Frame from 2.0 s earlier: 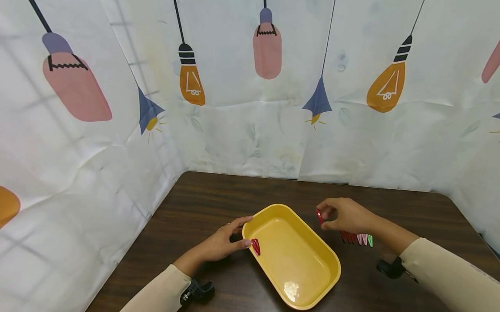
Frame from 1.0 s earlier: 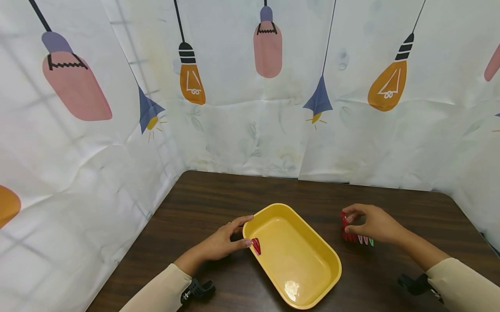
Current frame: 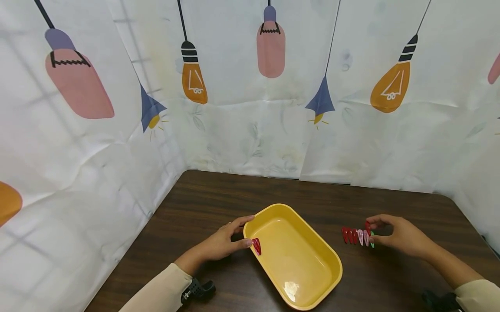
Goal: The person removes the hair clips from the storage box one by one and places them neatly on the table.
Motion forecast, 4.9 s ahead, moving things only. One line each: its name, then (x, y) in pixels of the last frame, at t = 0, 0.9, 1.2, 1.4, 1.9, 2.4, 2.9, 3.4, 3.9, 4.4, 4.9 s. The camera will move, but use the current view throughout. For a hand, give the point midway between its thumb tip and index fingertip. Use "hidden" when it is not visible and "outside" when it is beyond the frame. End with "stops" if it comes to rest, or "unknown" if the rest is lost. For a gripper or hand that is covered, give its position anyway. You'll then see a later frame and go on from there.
red hair clip: (368, 228) (377, 237) stops
right hand: (362, 233) (373, 242) (372, 244) (372, 244) (371, 240) (366, 227) (352, 215) (337, 211) (320, 209) (303, 207) (290, 211)

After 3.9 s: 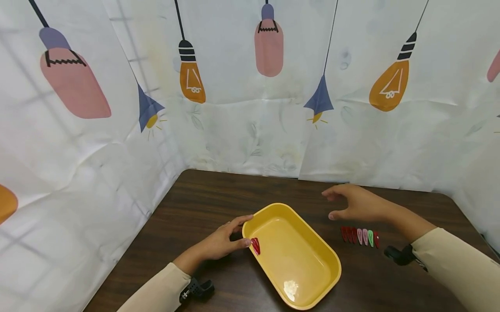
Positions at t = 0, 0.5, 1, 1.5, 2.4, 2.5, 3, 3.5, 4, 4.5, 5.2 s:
right hand: (319, 208) (302, 207) (289, 210) (277, 214) (258, 227) (257, 228) (249, 239) (248, 246) (247, 249) stops

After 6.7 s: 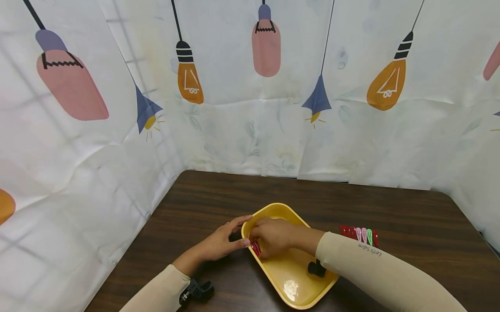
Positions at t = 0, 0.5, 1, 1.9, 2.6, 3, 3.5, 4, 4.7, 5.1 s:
red hair clip: (256, 248) (260, 235) (266, 227) (290, 215) (308, 214) (318, 216) (328, 218) (334, 222) (337, 229) (337, 231)
right hand: (247, 255) (253, 241) (258, 233) (281, 222) (300, 220) (310, 220) (321, 222) (327, 225) (330, 232) (329, 235)

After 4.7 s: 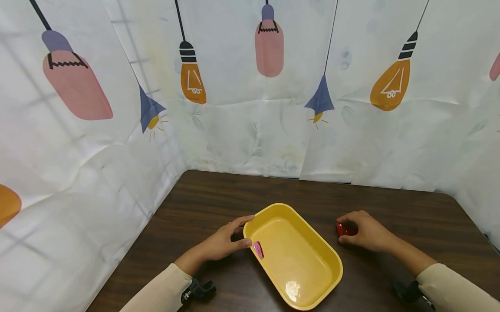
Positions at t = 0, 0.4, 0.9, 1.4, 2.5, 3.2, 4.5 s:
right hand: (332, 233) (332, 235) (332, 237) (332, 231) (300, 216) (283, 215) (257, 233)

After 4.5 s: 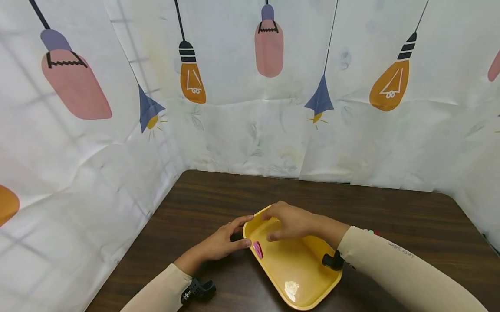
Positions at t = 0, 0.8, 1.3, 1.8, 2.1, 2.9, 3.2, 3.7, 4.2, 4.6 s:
bright pink hair clip: (258, 250) (258, 250) (257, 249) (257, 250) (258, 247) (266, 230) (270, 225) (282, 221) (297, 216) (310, 215)
right hand: (256, 233) (250, 252) (249, 255) (250, 256) (250, 253) (257, 234) (262, 231) (273, 225) (287, 221) (302, 220)

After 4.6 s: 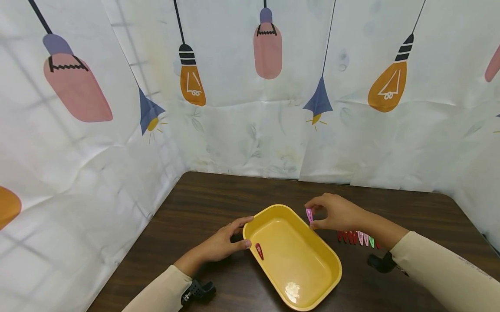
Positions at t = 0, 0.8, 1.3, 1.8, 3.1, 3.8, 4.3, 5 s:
bright pink hair clip: (309, 216) (338, 215) (358, 218) (371, 222) (383, 238) stops
right hand: (302, 220) (331, 218) (350, 221) (364, 224) (376, 243) (372, 232) (357, 216) (323, 214)

